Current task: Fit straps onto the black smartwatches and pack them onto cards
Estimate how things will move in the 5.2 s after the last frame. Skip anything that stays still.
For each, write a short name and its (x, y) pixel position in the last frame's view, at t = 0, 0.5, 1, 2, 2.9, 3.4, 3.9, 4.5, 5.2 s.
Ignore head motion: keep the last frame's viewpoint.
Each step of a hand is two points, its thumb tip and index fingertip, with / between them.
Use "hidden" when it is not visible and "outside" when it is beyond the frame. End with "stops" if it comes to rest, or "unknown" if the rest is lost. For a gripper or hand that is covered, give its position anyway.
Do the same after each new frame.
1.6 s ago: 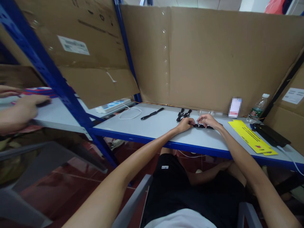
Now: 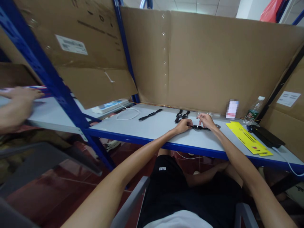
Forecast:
right hand: (197, 117)/(197, 119) (197, 117)/(197, 119) (197, 117)/(197, 120) (196, 116)/(197, 121) (201, 126)/(200, 125) stops

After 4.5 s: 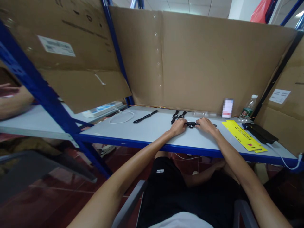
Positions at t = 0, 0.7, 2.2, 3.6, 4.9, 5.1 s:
black smartwatch with strap: (191, 125) (192, 125) (188, 125) hidden (178, 118) (178, 118)
left hand: (185, 125)/(187, 124) (188, 126)/(186, 125) (187, 126)/(186, 126) (188, 126)/(186, 125) (149, 118)/(145, 119) unknown
right hand: (197, 126)/(197, 126) (196, 125)/(196, 125) (191, 125)/(191, 125) (218, 115)/(218, 112) (219, 121)/(217, 121) (215, 123)/(216, 124)

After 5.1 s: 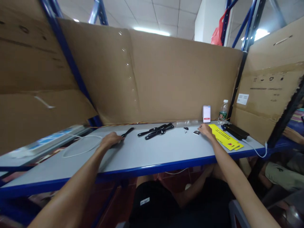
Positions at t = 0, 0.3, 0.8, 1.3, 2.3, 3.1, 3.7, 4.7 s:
black watch strap: (123, 135) (124, 135) (124, 137) (129, 140) (174, 140) (172, 143) (174, 140) (175, 139)
square smartwatch body: (197, 132) (197, 134) (197, 134) (201, 124) (175, 135) (175, 137) stops
right hand: (198, 129)/(199, 130) (195, 135)/(198, 134) (195, 134)/(196, 133) (197, 121)/(200, 123) (176, 131)/(176, 129) (178, 135)/(174, 133) (176, 134)/(173, 133) (191, 122)/(189, 121)

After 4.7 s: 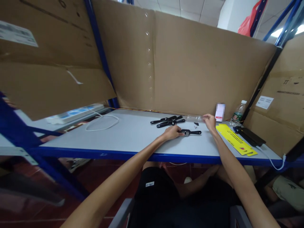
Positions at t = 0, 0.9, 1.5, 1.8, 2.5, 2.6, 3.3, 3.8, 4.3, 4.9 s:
black watch strap: (187, 133) (187, 134) (187, 133) (186, 132) (184, 131) (184, 131) (187, 131) (187, 131) (187, 131) (184, 126)
small black clip piece: (197, 124) (197, 124) (198, 124) (193, 120) (185, 129) (185, 129) (186, 130) (186, 130) (186, 130) hidden
left hand: (185, 134)/(179, 136) (185, 135)/(180, 137) (185, 134)/(179, 137) (185, 133)/(179, 136) (185, 133)/(179, 136) (185, 133)/(178, 135) (183, 132)/(181, 134) (183, 132)/(181, 134) (183, 132)/(181, 134) (181, 129)/(178, 131)
right hand: (203, 119)/(201, 118) (198, 126)/(198, 125) (198, 126)/(199, 125) (193, 121)/(193, 118) (186, 129)/(186, 128) (187, 129)/(186, 128) (186, 127)/(186, 128) (187, 128)/(187, 130) (187, 127)/(187, 128) (196, 126)/(196, 126)

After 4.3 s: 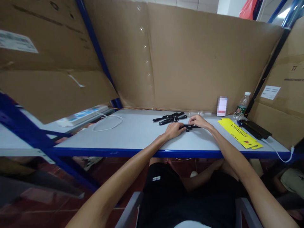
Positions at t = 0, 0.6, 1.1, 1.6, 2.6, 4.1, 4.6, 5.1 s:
black watch strap: (189, 127) (186, 122) (185, 120) (185, 121) (184, 120) (187, 124) (184, 122) (183, 124)
square smartwatch body: (188, 129) (185, 125) (185, 122) (185, 123) (183, 121) (187, 125) (184, 124) (184, 125)
left hand: (185, 128)/(183, 130) (183, 125)/(180, 127) (182, 123)/(180, 126) (182, 123)/(180, 126) (181, 122)/(179, 124) (184, 125)/(182, 127) (182, 123)/(180, 126) (182, 127)/(182, 126)
right hand: (189, 123)/(189, 124) (198, 122)/(198, 121) unknown

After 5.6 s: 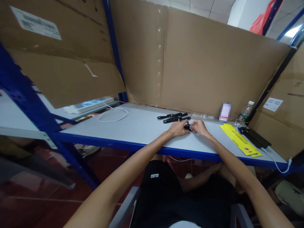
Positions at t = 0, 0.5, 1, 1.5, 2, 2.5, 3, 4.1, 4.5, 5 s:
left hand: (189, 131)/(188, 124) (189, 130)/(189, 125) (190, 130)/(189, 125) (191, 130)/(190, 124) (191, 130)/(190, 125) (191, 130)/(190, 125) (191, 130)/(190, 125) (188, 130)/(188, 124) (185, 128)/(189, 125) (183, 127)/(187, 127)
right hand: (191, 127)/(190, 127) (192, 128)/(190, 128) (191, 127)/(189, 129) (193, 127)/(190, 125) (192, 125)/(190, 125) (196, 123)/(193, 123) (194, 122)/(192, 122) (198, 129)/(196, 128) (197, 128)/(196, 127) (194, 132)/(194, 127)

